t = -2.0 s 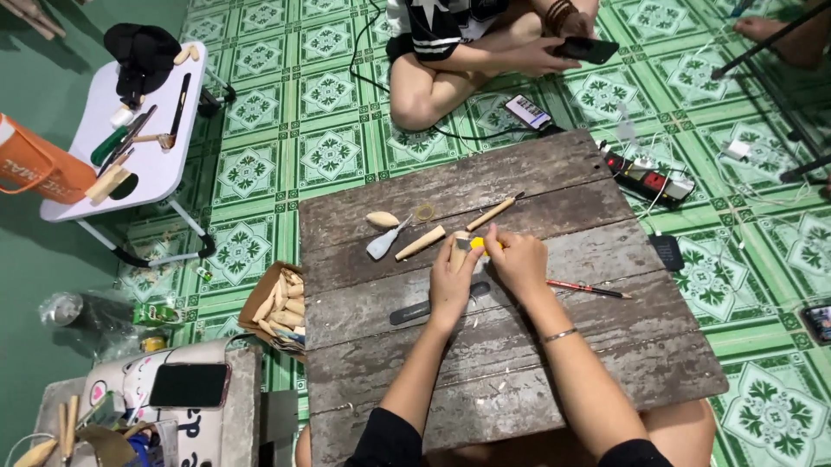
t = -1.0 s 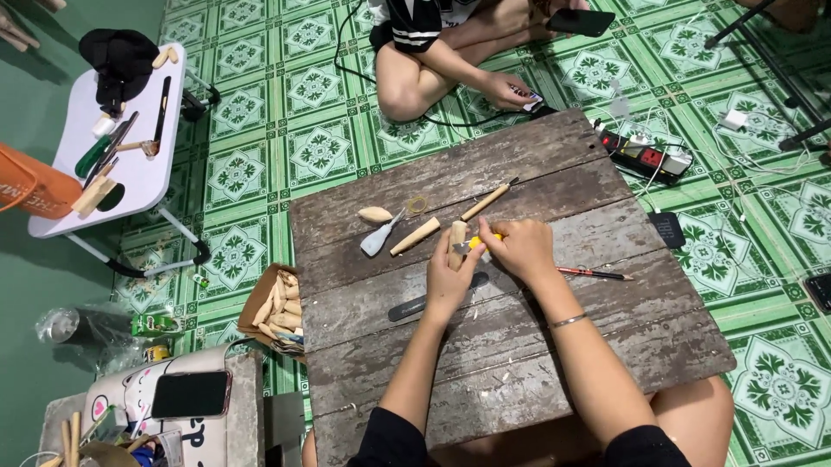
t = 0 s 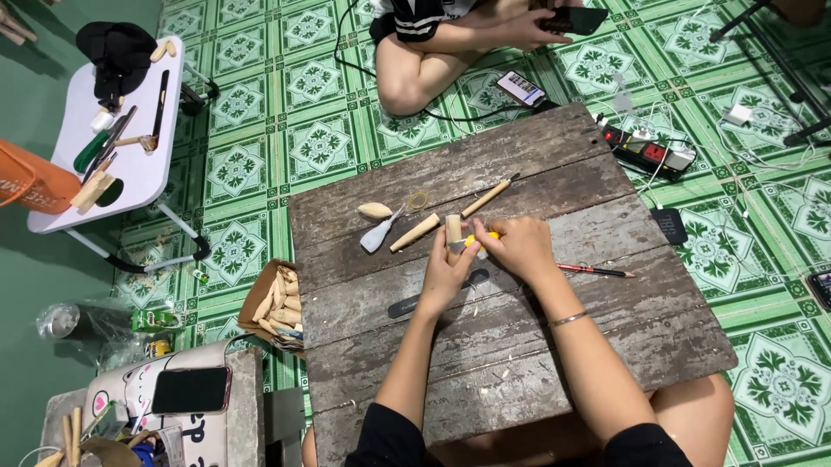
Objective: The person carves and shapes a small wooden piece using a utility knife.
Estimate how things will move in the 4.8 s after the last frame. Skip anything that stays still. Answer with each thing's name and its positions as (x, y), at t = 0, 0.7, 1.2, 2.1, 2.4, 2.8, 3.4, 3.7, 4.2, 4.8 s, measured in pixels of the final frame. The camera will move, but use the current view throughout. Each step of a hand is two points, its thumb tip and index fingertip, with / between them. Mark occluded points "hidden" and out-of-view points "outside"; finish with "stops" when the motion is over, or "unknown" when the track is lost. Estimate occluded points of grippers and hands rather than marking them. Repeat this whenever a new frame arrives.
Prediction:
small tapered wooden piece: (453, 237) (458, 240) (458, 240) (452, 246) (454, 231) (451, 226) (463, 221) (466, 229) (465, 220) (460, 222)
yellow utility knife: (473, 240) (476, 245) (477, 243) (492, 210) (506, 199) (491, 203) (478, 231) (501, 209) (483, 229) (479, 232)
left hand: (479, 245)/(466, 227) (484, 254)/(460, 222) (486, 251)/(471, 238) (452, 232)/(457, 224) (453, 230)/(448, 213) (449, 236)/(442, 230) (458, 242)/(454, 216) (461, 245)/(460, 220) (455, 239)/(458, 217) (452, 240)/(454, 219)
right hand: (475, 225)/(496, 243) (478, 224)/(498, 246) (478, 225)/(498, 244) (503, 198)/(497, 229) (492, 205)/(500, 196) (500, 199)/(495, 219) (487, 216)/(493, 230) (518, 196)/(516, 215) (490, 213)/(495, 229) (492, 215)/(496, 234)

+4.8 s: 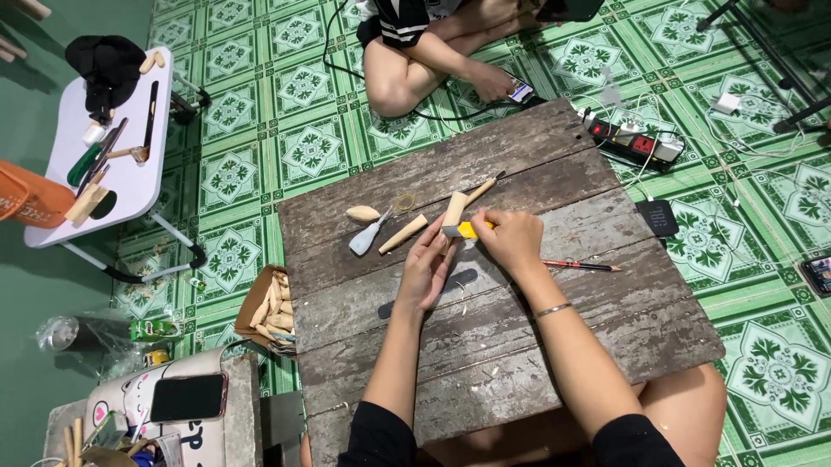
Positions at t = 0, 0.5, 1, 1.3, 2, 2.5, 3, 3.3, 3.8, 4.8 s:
small tapered wooden piece: (451, 221) (457, 232) (460, 234) (464, 232) (461, 233) (461, 242) (460, 236) (462, 241) stops
yellow utility knife: (469, 230) (490, 210) (491, 212) (483, 224) (482, 224) (488, 215) (480, 230) (486, 221) stops
left hand: (443, 239)/(444, 218) (453, 247)/(454, 220) (460, 248)/(458, 217) (467, 253)/(459, 215) (467, 253)/(456, 214) (463, 245)/(458, 214) (469, 248)/(453, 219) (470, 249)/(458, 218) stops
right hand: (481, 212)/(486, 231) (505, 195)/(505, 216) (505, 197)/(508, 219) (494, 206)/(500, 227) (495, 205)/(502, 227) (503, 197)/(507, 222) (490, 210)/(498, 230) (500, 202)/(506, 223) (504, 201)/(508, 223) (506, 203)/(512, 228)

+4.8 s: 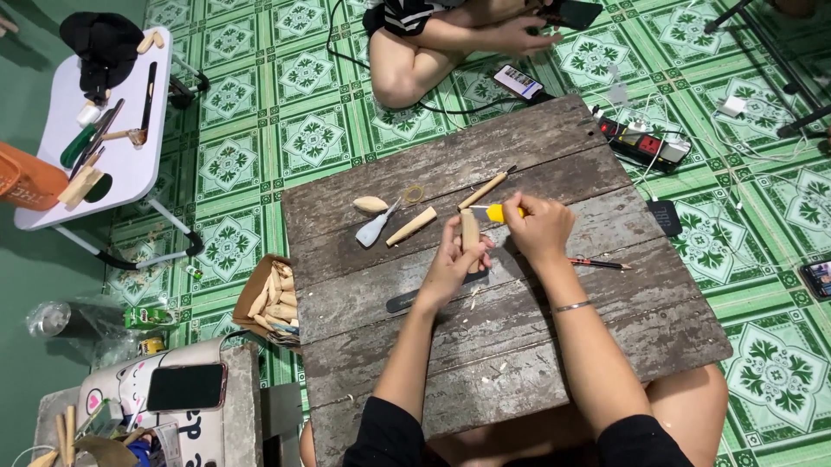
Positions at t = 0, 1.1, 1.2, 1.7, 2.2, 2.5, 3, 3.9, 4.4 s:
yellow utility knife: (497, 213) (486, 224) (488, 224) (486, 224) (486, 222) (482, 218) (486, 225) (482, 224) (480, 233)
left hand: (482, 244)/(470, 211) (489, 233)/(478, 231) (489, 231)/(478, 233) (489, 229)/(480, 245) (487, 228)/(478, 240) (479, 226)/(474, 239) (486, 234)/(475, 226) (486, 229)/(478, 247) (490, 242)/(476, 252)
right hand: (517, 195)/(522, 221) (503, 202)/(514, 228) (504, 202)/(514, 227) (504, 204)/(511, 228) (504, 203)/(509, 226) (502, 202)/(506, 226) (502, 204)/(512, 229) (503, 204)/(511, 233) (493, 209)/(505, 234)

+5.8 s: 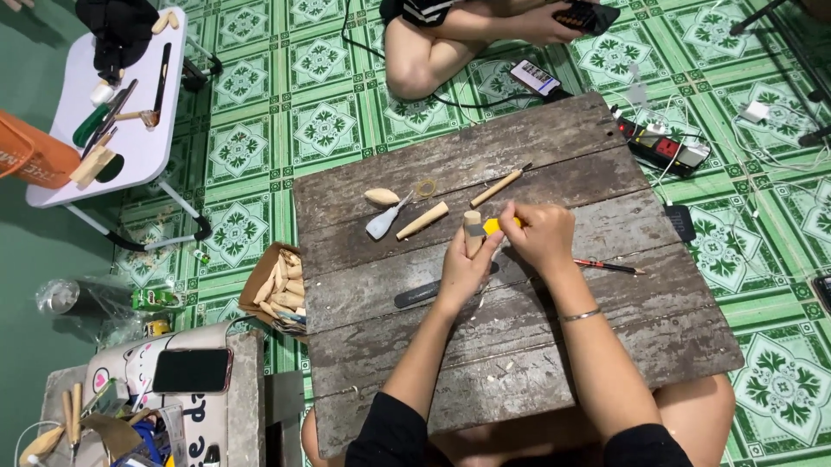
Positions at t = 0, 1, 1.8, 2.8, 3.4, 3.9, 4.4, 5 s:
left hand: (499, 232)/(487, 243) (478, 227)/(482, 245) (494, 229)/(488, 218) (501, 236)/(486, 226) (495, 236)/(481, 241) (500, 229)/(479, 239) (495, 238)/(478, 220) (505, 236)/(483, 224)
right hand: (510, 205)/(521, 231) (512, 196)/(513, 214) (507, 198)/(517, 223) (509, 209)/(520, 230) stops

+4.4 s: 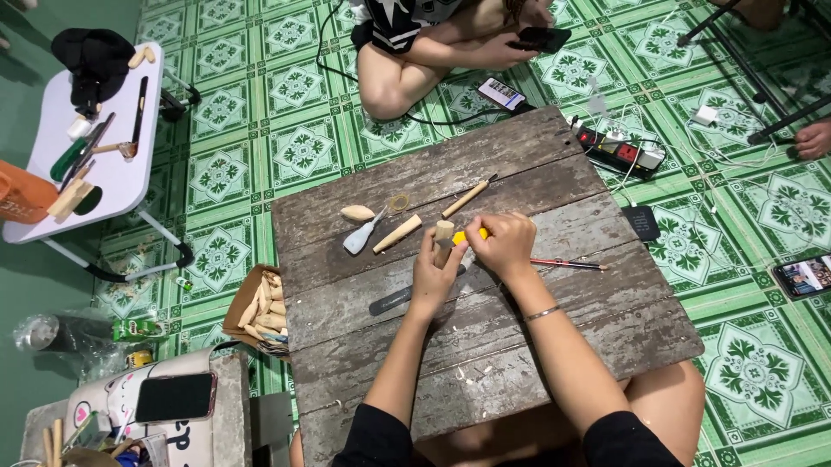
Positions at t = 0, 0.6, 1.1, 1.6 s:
left hand: (465, 246)/(449, 231) (474, 243)/(454, 234) (474, 243)/(451, 232) (472, 247)/(467, 245)

